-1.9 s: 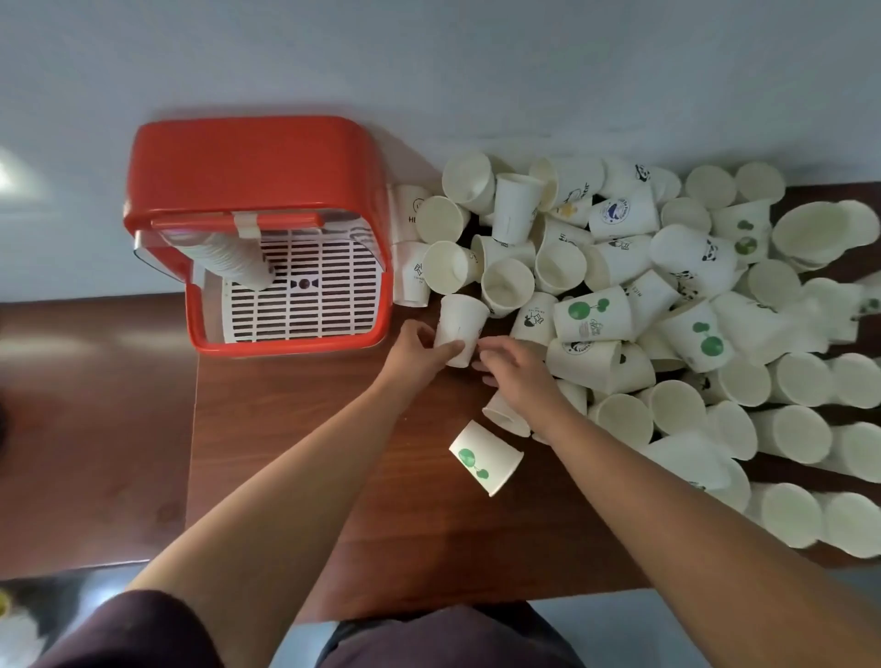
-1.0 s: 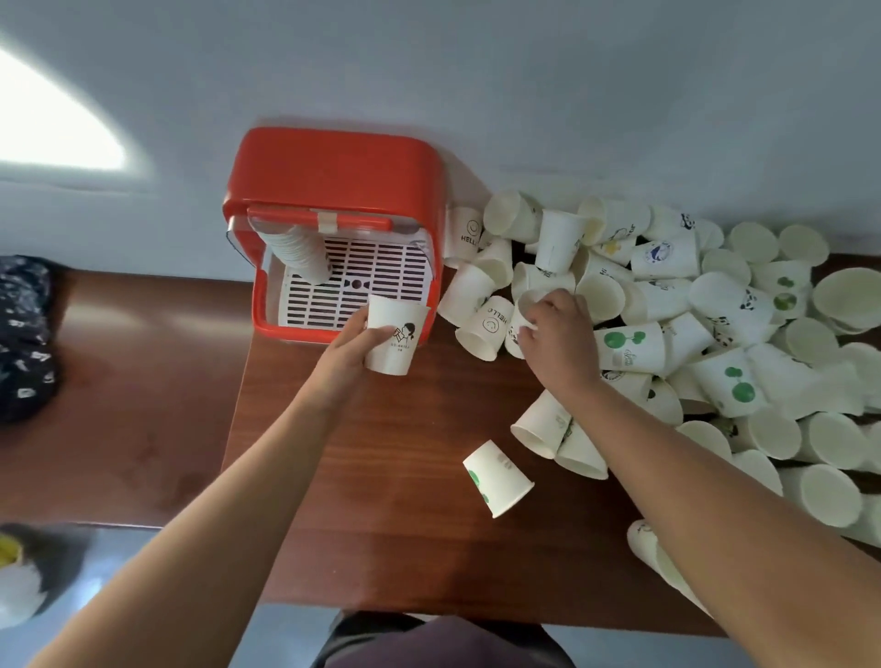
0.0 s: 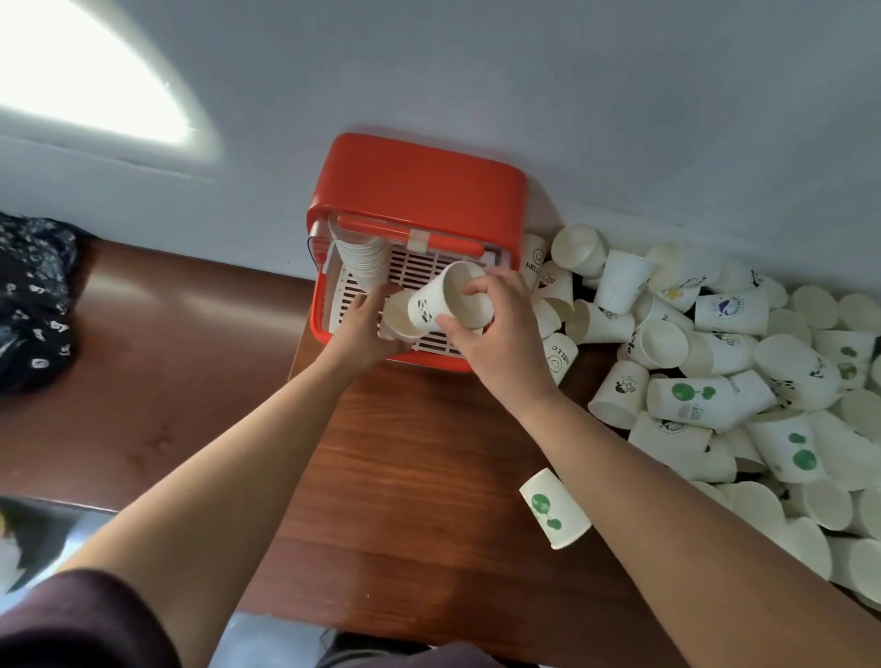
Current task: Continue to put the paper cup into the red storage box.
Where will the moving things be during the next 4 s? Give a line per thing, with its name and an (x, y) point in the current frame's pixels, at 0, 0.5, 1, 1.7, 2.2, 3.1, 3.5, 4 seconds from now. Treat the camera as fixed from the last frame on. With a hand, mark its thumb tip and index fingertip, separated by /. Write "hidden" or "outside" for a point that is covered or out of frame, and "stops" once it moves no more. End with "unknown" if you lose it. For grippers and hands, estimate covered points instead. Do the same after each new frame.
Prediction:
white paper cup with panda print: (449, 299) (426, 312) (405, 320) (406, 320) (406, 320) (406, 320) (406, 320) hidden
paper cup with green circles: (555, 507) (555, 507) (557, 503) (560, 497) (539, 501) (440, 425) (432, 414) (385, 297)
second paper cup with green circles: (609, 471) (609, 471) (609, 471) (609, 471) (609, 471) (568, 470) (526, 469) (499, 338)
left hand: (412, 350)/(399, 290) (399, 341)/(405, 309) (378, 321)/(391, 298) (512, 468)/(515, 437) (524, 522)/(546, 470) (468, 460)/(440, 401) (451, 400)/(434, 378) (393, 301)/(364, 273)
right hand: (441, 318)/(466, 294) (406, 330)/(441, 277) (398, 343)/(419, 297) (570, 500)/(585, 470) (549, 514)/(562, 468) (578, 460)/(561, 411) (512, 484)/(520, 427) (490, 325)/(514, 295)

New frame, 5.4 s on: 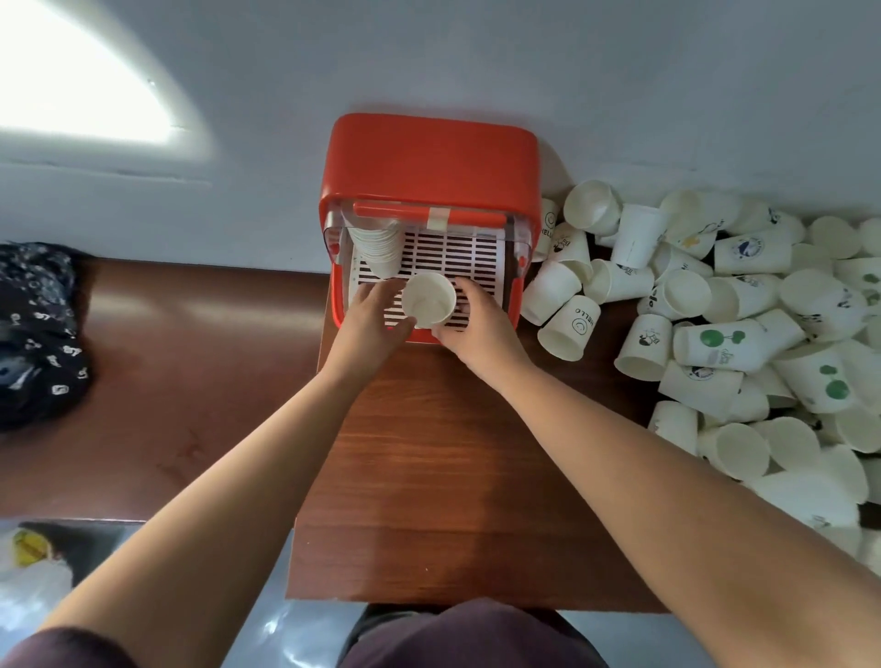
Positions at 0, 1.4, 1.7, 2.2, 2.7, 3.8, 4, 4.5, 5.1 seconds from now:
second paper cup with green circles: (428, 299) (450, 301) hidden hidden hidden hidden hidden hidden hidden
paper cup with HELLO smiley: (570, 326) (553, 337) (492, 313) (426, 295) (428, 298) hidden hidden hidden hidden
paper cup with small black drawing: (644, 346) (586, 365) (555, 328) (513, 305) (486, 290) (430, 291) stops
second paper cup with cartoon girl: (549, 292) (549, 292) (549, 292) (549, 292) (549, 292) (549, 292) (549, 292) (567, 281) (563, 294)
left hand: (411, 319)/(404, 284) (562, 347)/(535, 317) (499, 334)/(481, 291) (438, 314)/(410, 249) (432, 321)/(418, 259) (426, 320)/(410, 269) (447, 326)/(438, 302) (588, 300)/(574, 264) (583, 310)/(559, 268)
right hand: (432, 325)/(452, 280) (613, 384)/(612, 345) (563, 351)/(573, 303) (514, 321)/(532, 277) (480, 311)/(500, 262) (440, 317)/(449, 279) (510, 344)/(515, 316) (671, 277)/(688, 251) (635, 233)/(655, 212)

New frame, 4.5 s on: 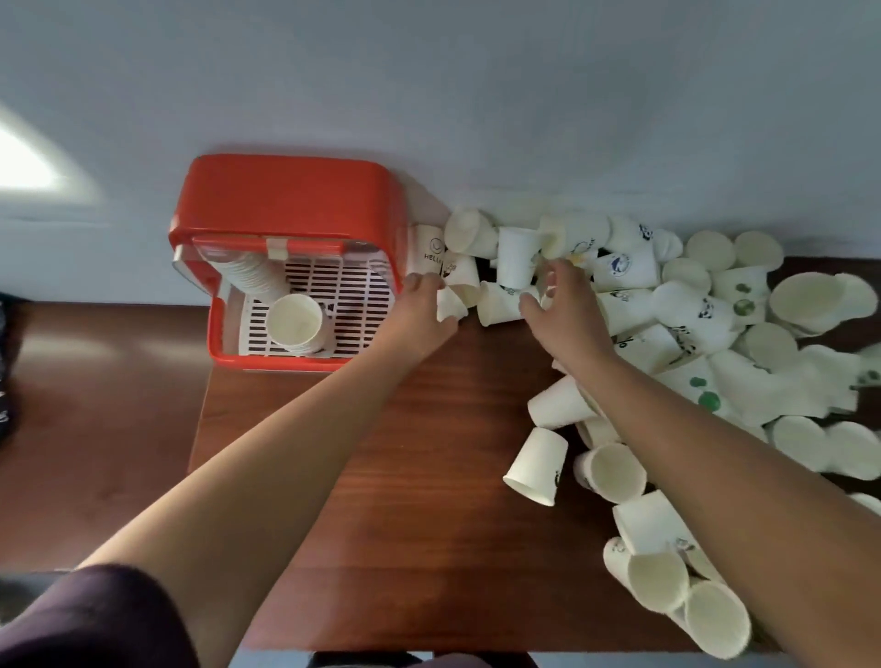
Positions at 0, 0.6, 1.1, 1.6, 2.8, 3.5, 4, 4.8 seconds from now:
second paper cup with cartoon girl: (449, 303) (458, 316) (367, 337) (275, 301) hidden hidden hidden hidden
plain white paper cup: (518, 256) (511, 246) (479, 274) (386, 321) (302, 322) (302, 322) (302, 322) hidden
white paper cup with faint print: (463, 275) (463, 275) (463, 275) (463, 275) (463, 275) (463, 275) (439, 315) (318, 321)
white paper cup with dark lettering: (504, 303) (504, 303) (504, 303) (504, 303) (504, 303) (503, 300) (492, 305) (446, 331)
left hand: (451, 320)/(440, 286) (463, 331)/(438, 291) (375, 336)/(342, 295) (287, 329)/(239, 277) (273, 333)/(279, 297) (399, 350)/(418, 324) (422, 325)/(454, 303) (338, 349)/(307, 298)
right hand: (524, 294)/(543, 269) (506, 254)/(528, 233) (472, 284)/(497, 255) (366, 338)/(397, 284) (291, 349)/(312, 292) (497, 308)/(511, 274) (505, 317)/(499, 282) (435, 350)/(451, 297)

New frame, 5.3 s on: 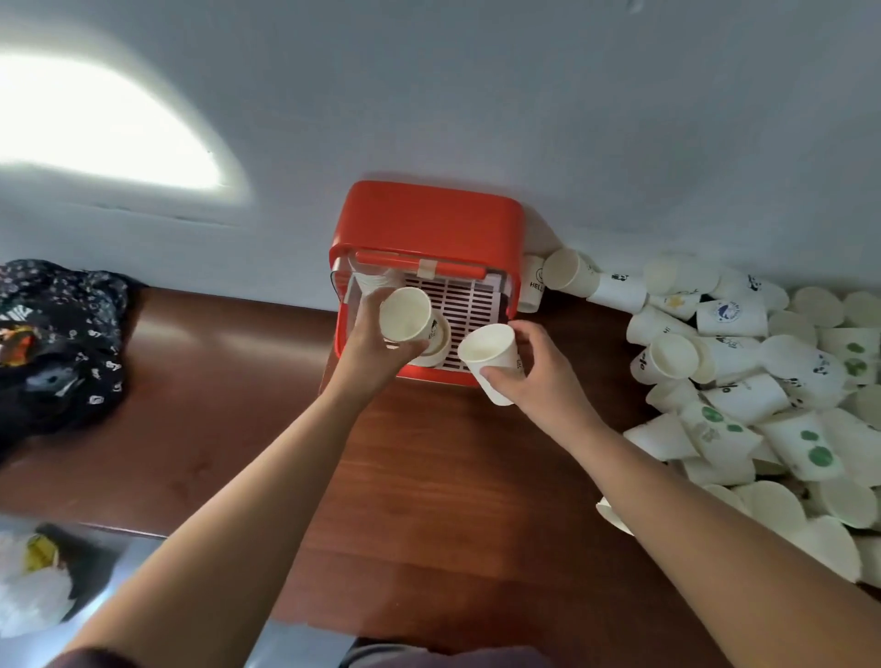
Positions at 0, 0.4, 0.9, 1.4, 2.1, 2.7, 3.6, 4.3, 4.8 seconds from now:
white paper cup with faint print: (409, 320) (425, 335) hidden hidden hidden hidden hidden hidden hidden
white paper cup with dark lettering: (493, 361) (479, 334) (423, 320) (420, 331) (413, 329) (413, 329) (413, 329) hidden hidden
white paper cup with black mark: (615, 514) (615, 514) (615, 514) (615, 514) (630, 504) (642, 496) (565, 482) (408, 359) (415, 332)
paper cup with percent sign: (713, 511) (713, 511) (713, 511) (713, 511) (713, 511) (717, 516) (676, 512) (550, 391) (494, 335)
left hand: (430, 343)/(396, 291) (419, 364)/(401, 303) (407, 322)/(403, 289) (407, 343)/(396, 298) (460, 420)/(466, 410) (658, 524)/(610, 482) (574, 505)/(532, 460) (420, 369)/(359, 340) (432, 355)/(414, 299)
right hand: (482, 370)/(506, 322) (466, 346)/(493, 305) (410, 339)/(434, 293) (421, 352)/(435, 307) (562, 467)/(581, 433) (700, 547)/(731, 501) (679, 534)/(684, 527) (551, 412)/(583, 343) (485, 353)/(524, 308)

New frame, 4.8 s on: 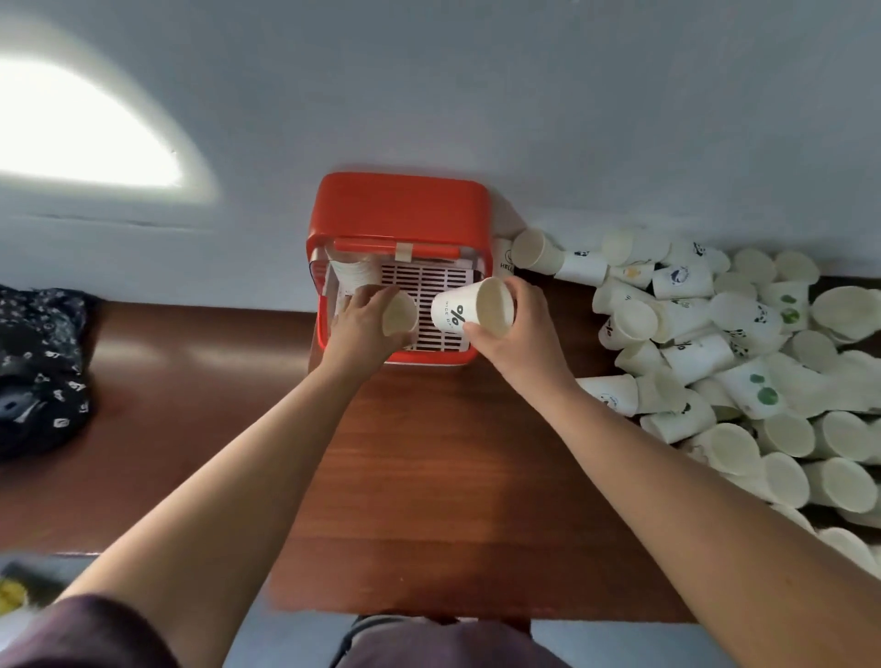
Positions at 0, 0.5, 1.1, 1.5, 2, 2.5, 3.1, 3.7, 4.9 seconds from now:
paper cup with percent sign: (472, 307) (395, 306) (391, 313) (388, 310) (388, 310) (388, 310) (388, 310) hidden hidden
paper cup with round blue logo: (608, 395) (608, 395) (608, 395) (608, 395) (607, 395) (590, 402) (468, 367) (381, 290) hidden
third paper cup with green circles: (677, 419) (677, 419) (677, 419) (677, 419) (674, 421) (657, 423) (554, 369) (454, 294) (392, 305)
left hand: (415, 335)/(393, 283) (367, 328)/(360, 295) (379, 322)/(373, 296) (409, 388)/(404, 382) (602, 412)/(596, 381) (600, 417)/(601, 373) (483, 379)/(461, 337) (392, 312)/(365, 260) (381, 340)/(379, 309)
right hand: (466, 323)/(498, 279) (388, 328)/(408, 278) (386, 342)/(407, 299) (527, 415)/(541, 384) (685, 437)/(711, 409) (673, 420)/(677, 406) (580, 366)/(587, 368) (451, 279)/(475, 259) (383, 326)/(392, 273)

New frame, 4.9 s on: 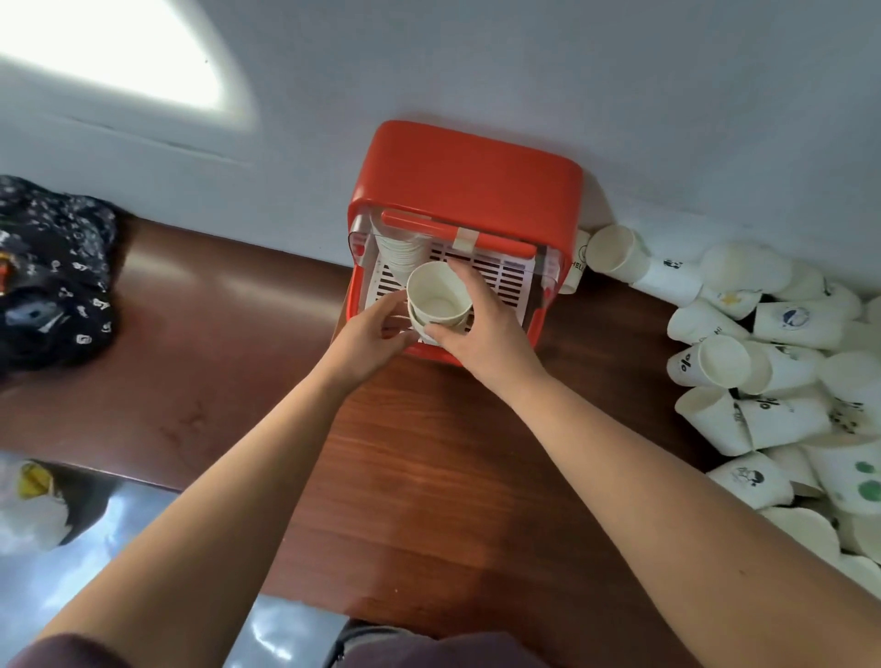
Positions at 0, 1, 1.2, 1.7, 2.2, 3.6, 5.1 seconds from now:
stack of nested paper cups: (434, 314) (459, 298) (465, 273) (455, 262) stops
second paper cup with blue logo: (618, 253) (618, 253) (618, 253) (618, 253) (618, 253) (643, 310) (497, 343)
white paper cup with grey print: (745, 267) (745, 267) (745, 267) (745, 267) (745, 267) (726, 269) (516, 307)
left hand: (418, 336)/(422, 298) (434, 323)/(430, 295) (440, 292)/(434, 274) (437, 291)/(436, 260) (506, 350)/(511, 347) (645, 338)/(623, 281) (505, 312)/(507, 279)
right hand: (425, 327)/(447, 263) (443, 329)/(470, 285) (448, 301)/(478, 264) (449, 271)/(472, 250) (604, 348)/(620, 326) (733, 297)/(779, 254) (509, 339)/(543, 289)

